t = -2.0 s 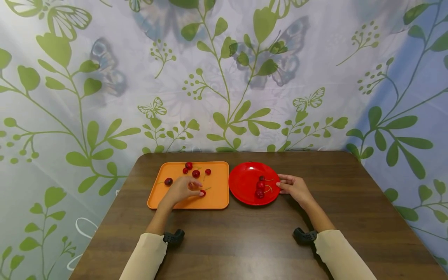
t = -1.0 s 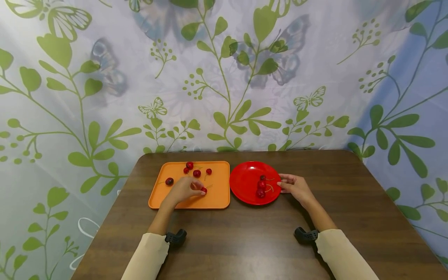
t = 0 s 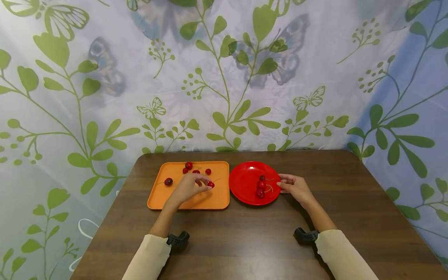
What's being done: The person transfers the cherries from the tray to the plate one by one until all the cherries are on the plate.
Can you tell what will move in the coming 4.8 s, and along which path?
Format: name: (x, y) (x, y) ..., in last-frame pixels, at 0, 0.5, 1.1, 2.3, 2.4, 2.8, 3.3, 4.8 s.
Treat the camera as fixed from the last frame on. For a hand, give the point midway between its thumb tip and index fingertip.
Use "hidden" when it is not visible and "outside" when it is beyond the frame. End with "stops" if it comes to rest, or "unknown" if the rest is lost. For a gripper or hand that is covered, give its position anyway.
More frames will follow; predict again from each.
small red cherry: (211, 184) (222, 185) (239, 186) (253, 191) (253, 191) (253, 192) hidden (253, 193)
left hand: (214, 186) (227, 188) (243, 188) (256, 193) (256, 193) (256, 194) (255, 191) (202, 179)

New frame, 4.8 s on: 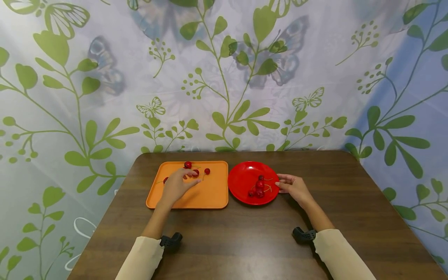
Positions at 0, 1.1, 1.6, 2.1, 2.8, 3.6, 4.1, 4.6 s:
large dark cherry: (165, 180) (165, 180) (167, 180) (169, 181) (170, 182) (173, 179) (183, 176) (191, 176)
left hand: (201, 178) (176, 178) (171, 180) (174, 182) (173, 182) (178, 180) (187, 177) (196, 177)

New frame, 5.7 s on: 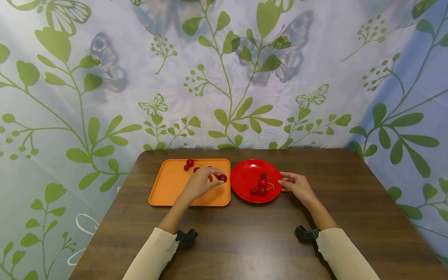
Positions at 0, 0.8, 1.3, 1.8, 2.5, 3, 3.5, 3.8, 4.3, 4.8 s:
large dark cherry: (222, 178) (238, 182) (243, 185) (246, 187) stops
left hand: (227, 180) (243, 184) (247, 187) (251, 189) (251, 189) (243, 181) (230, 175) (224, 171) (218, 168) (215, 167)

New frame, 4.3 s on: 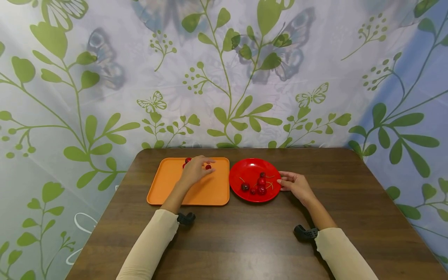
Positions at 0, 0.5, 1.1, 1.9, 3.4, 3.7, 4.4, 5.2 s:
small red cherry: (208, 166) (208, 166) (208, 167) (209, 169) (221, 170) (227, 171) (238, 176) (239, 182)
left hand: (217, 167) (214, 165) (213, 167) (214, 170) (226, 172) (232, 174) (242, 179) (244, 184)

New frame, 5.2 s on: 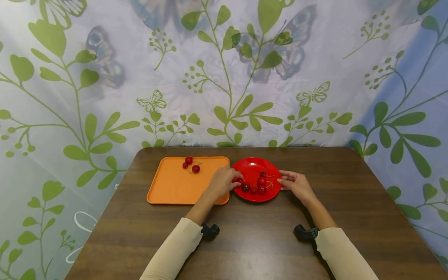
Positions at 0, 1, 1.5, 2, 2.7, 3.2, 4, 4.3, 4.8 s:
large red cherry: (196, 169) (196, 169) (196, 169) (196, 169) (196, 167) (197, 168) (206, 163) (213, 165) (227, 169)
left hand: (244, 183) (240, 176) (225, 167) (206, 166) (201, 168) (202, 170) (212, 164) (218, 165) (231, 170)

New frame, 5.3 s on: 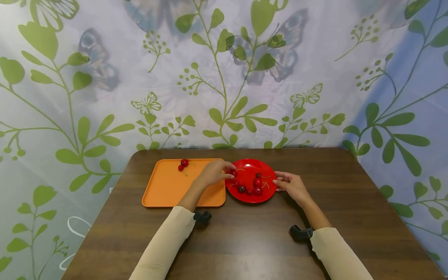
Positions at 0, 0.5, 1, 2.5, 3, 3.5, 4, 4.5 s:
left hand: (238, 175) (242, 176) (241, 176) (204, 161) (192, 163) (187, 165) (186, 169) (186, 172)

